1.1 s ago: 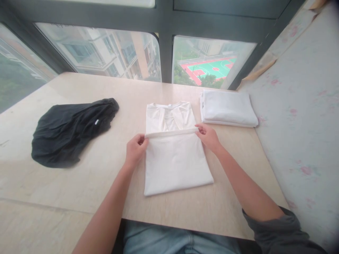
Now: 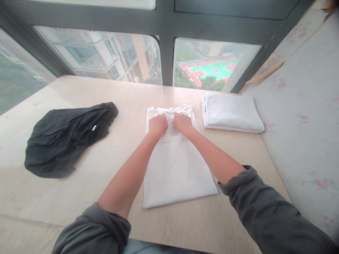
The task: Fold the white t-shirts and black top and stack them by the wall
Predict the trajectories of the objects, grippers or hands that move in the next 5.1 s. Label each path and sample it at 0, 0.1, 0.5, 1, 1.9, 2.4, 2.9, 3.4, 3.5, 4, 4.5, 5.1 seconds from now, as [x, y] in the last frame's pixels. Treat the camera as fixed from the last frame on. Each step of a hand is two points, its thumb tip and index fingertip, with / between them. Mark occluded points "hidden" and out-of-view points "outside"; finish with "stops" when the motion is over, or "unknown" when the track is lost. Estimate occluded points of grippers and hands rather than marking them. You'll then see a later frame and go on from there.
white t-shirt: [176, 157] [176, 156] [176, 154] [175, 153] [178, 177] [180, 179] [183, 197] [188, 194] [184, 176] [175, 145] stops
left hand: [166, 121]/[164, 120] [164, 119]/[163, 120] [168, 118]/[167, 119] [170, 125]/[170, 116] [172, 140]/[171, 129] [166, 230]/[168, 217] outside [139, 223]/[145, 214] [140, 180]/[142, 168] [157, 135]/[155, 123] [173, 144]/[166, 132] [149, 145]/[143, 136]
right hand: [176, 119]/[175, 119] [178, 118]/[176, 118] [174, 118]/[172, 120] [174, 124]/[172, 117] [176, 139]/[175, 129] [209, 213]/[198, 201] outside/[209, 249] [238, 203]/[232, 200] [230, 163]/[222, 157] [189, 129]/[187, 122] [180, 141]/[182, 130] [205, 139]/[203, 132]

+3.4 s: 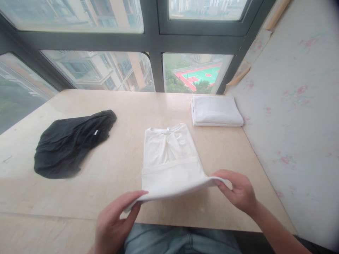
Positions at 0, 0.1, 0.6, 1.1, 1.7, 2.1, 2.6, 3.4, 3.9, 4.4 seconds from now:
white t-shirt: [172, 168] [169, 157] [167, 141] [167, 142] [168, 143] [168, 143] [167, 143] [199, 125] [214, 107] [217, 107]
left hand: [137, 199]/[142, 191] [137, 166]/[138, 157] [152, 134]/[149, 124] [166, 141]/[160, 131] [145, 144]/[140, 136] [141, 147]/[138, 145] [148, 139]/[148, 142] [178, 113]/[177, 115] [198, 109]/[195, 110] [192, 123]/[193, 121]
right hand: [215, 178]/[210, 175] [207, 148]/[202, 145] [178, 127]/[177, 121] [173, 138]/[174, 129] [194, 135]/[193, 130] [195, 138]/[195, 136] [186, 134]/[186, 133] [224, 111]/[220, 107] [231, 110]/[237, 105] [221, 128]/[222, 118]

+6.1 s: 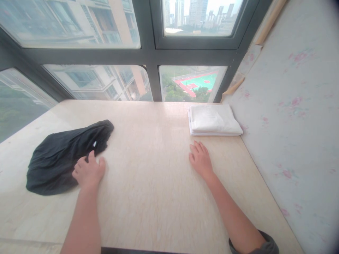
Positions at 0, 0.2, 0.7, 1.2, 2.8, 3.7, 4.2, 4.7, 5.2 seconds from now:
black top: [65, 155] [68, 156] [103, 168] [135, 171] [144, 175] [153, 175] [141, 176] [137, 180] [158, 175]
left hand: [102, 157]/[92, 152] [108, 159]/[100, 153] [148, 168]/[144, 160] [183, 180]/[182, 166] [104, 168]/[105, 161] [148, 173]/[151, 167] [125, 180]/[131, 176] [172, 184]/[169, 165] [149, 178]/[145, 163]
right hand: [191, 153]/[191, 146] [191, 153]/[191, 146] [192, 153]/[191, 146] [192, 153]/[191, 146] [193, 156]/[188, 152] [199, 150]/[195, 147] [186, 165]/[177, 159] [185, 163]/[184, 169] [204, 147]/[205, 158]

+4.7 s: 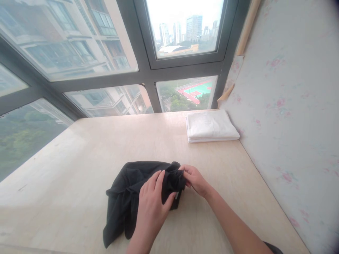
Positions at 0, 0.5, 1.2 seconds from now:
black top: [136, 189] [157, 183] [159, 184]
left hand: [167, 192]/[164, 173] [145, 186]/[142, 172] [146, 195]/[145, 179]
right hand: [179, 171]/[179, 177] [198, 154]/[200, 165] [193, 159]/[193, 153]

